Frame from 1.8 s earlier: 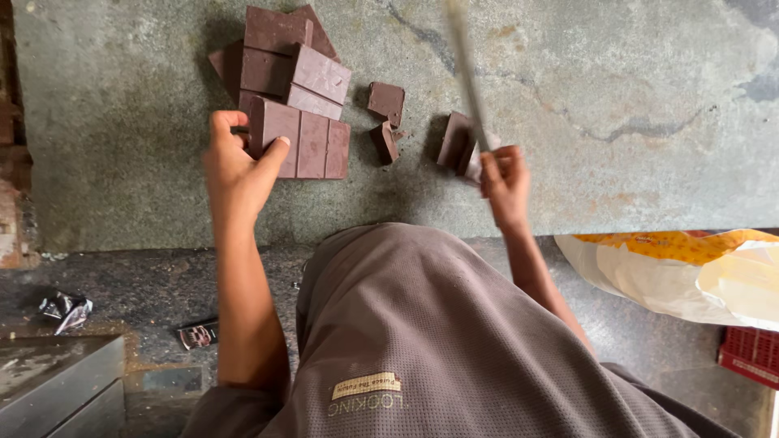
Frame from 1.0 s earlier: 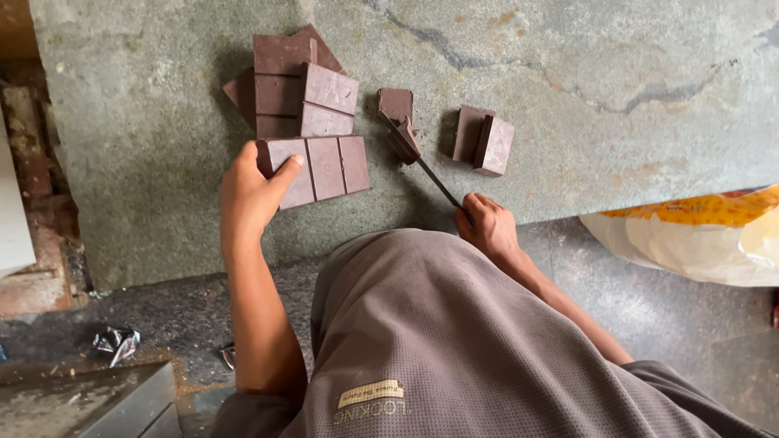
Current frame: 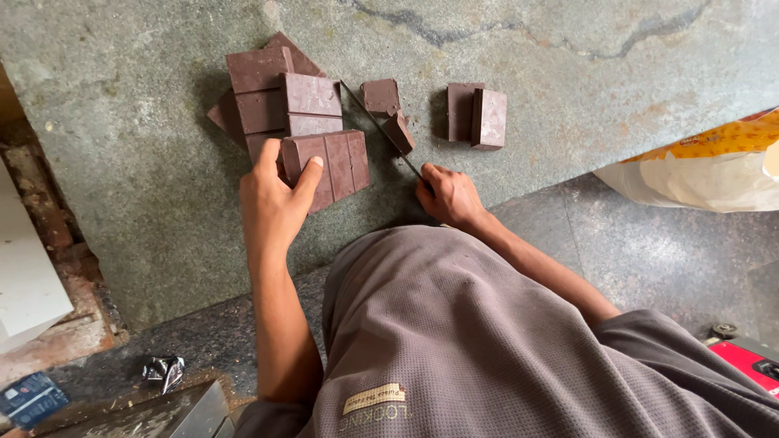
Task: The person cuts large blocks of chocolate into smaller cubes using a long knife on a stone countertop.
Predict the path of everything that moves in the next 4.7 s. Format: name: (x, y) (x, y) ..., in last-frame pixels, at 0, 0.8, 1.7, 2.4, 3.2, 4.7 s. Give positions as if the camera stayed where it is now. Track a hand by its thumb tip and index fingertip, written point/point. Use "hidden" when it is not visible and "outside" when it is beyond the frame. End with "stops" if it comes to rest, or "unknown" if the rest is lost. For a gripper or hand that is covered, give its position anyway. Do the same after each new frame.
long knife with green handle: (388, 140) (432, 108) (465, 129) (430, 142) (430, 145) (419, 150)
large segmented chocolate bar: (319, 170) (378, 163) (391, 158) (380, 153) (381, 169) (381, 169)
small square chocolate chunk: (380, 96) (425, 56) hidden hidden (439, 43) (439, 43)
narrow broken chocolate chunk: (398, 134) (437, 101) (439, 78) stops
flat rectangular chocolate piece: (461, 112) (460, 105) (466, 88) stops
thick rectangular chocolate piece: (489, 118) (489, 112) (494, 95) stops
left hand: (316, 161)/(291, 148) (349, 167)/(340, 170) (372, 171)/(332, 153) (365, 187)/(333, 150) (397, 91)/(383, 105) (393, 57)/(378, 33)
right hand: (422, 183)/(430, 182) (454, 150)/(465, 150) (470, 160)/(467, 148) (452, 178)/(455, 163) (452, 188)/(453, 176) (440, 192)/(438, 177)

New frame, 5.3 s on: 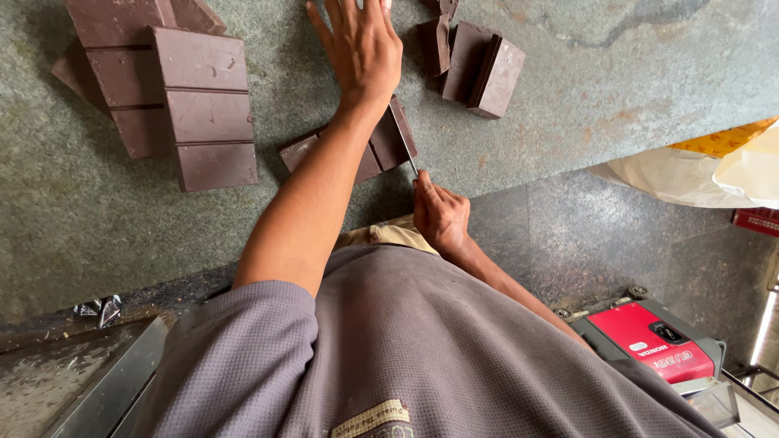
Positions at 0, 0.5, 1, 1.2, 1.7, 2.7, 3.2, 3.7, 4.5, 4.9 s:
long knife with green handle: (403, 141) (403, 140) (399, 138) (397, 142) (394, 143) (387, 137) (387, 133) stops
left hand: outside outside outside (388, 13)/outside (385, 11)/outside (370, 1)/outside unknown
right hand: (417, 185)/(421, 164) (417, 187)/(420, 168) (417, 188)/(420, 170) (417, 200)/(418, 187) (412, 199)/(413, 186) (406, 188)/(405, 170) (403, 181)/(403, 163) (402, 178)/(403, 162) (401, 184)/(404, 173) (404, 183)/(407, 171)

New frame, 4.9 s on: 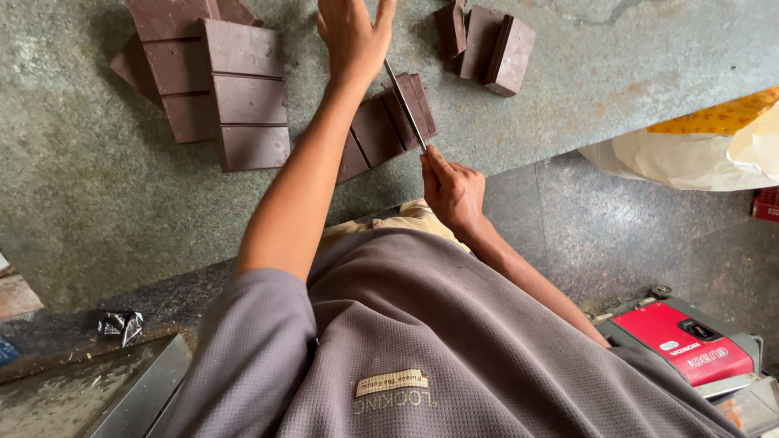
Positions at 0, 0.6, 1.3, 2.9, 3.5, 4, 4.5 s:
left hand: (396, 0)/outside (417, 96)/(375, 32) (386, 5)/outside outside outside outside outside
right hand: (423, 159)/(425, 148) (428, 161)/(430, 148) (425, 165)/(426, 153) (416, 159)/(417, 140) (415, 170)/(417, 148) (419, 176)/(421, 163) (414, 172)/(417, 157)

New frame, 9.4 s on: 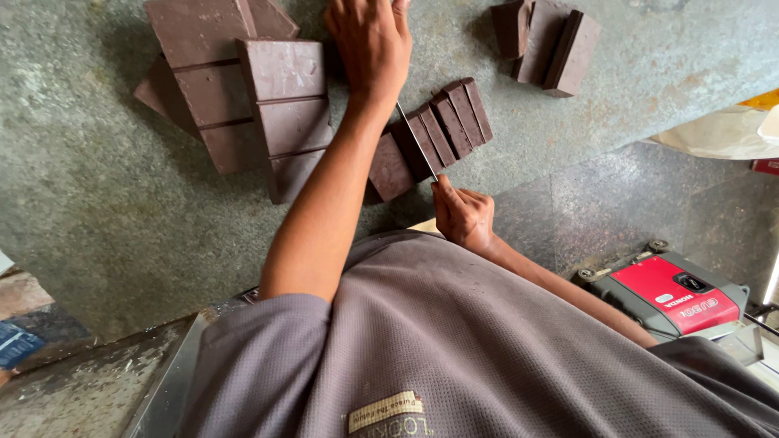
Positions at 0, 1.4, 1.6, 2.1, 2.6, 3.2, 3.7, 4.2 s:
long knife with green handle: (416, 140) (410, 134) (416, 132) (420, 131) (439, 128) (442, 125) (444, 125) (441, 135)
large segmented chocolate bar: (424, 140) (424, 140) (424, 140) (406, 143) (417, 144) (414, 140) (402, 141) (419, 135)
left hand: outside outside (388, 41)/(363, 20) (391, 182)/(338, 155) (407, 192)/(364, 116) (392, 190)/(370, 130) (381, 196)/(333, 131) (418, 191)/(353, 128)
right hand: (436, 187)/(437, 177) (432, 191)/(436, 182) (435, 191)/(440, 181) (446, 189)/(450, 178) (460, 188)/(462, 178) (461, 187)/(462, 178) (461, 189)/(464, 178) (461, 195)/(465, 184)

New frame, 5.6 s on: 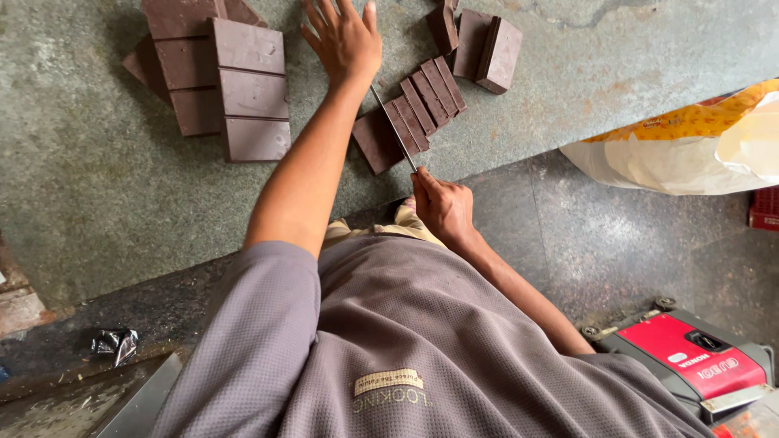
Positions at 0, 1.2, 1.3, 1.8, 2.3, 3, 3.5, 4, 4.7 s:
left hand: (371, 6)/outside (358, 2)/outside (357, 4)/outside (348, 19)/outside (352, 7)/outside (366, 16)/outside (363, 15)/outside (355, 14)/outside (350, 11)/outside
right hand: (412, 179)/(416, 170) (413, 168)/(415, 157) (413, 169)/(414, 156) (409, 169)/(412, 154) (408, 176)/(411, 168) (405, 182)/(410, 174) (403, 177)/(408, 169) (404, 173)/(405, 162) (401, 167)/(403, 155)

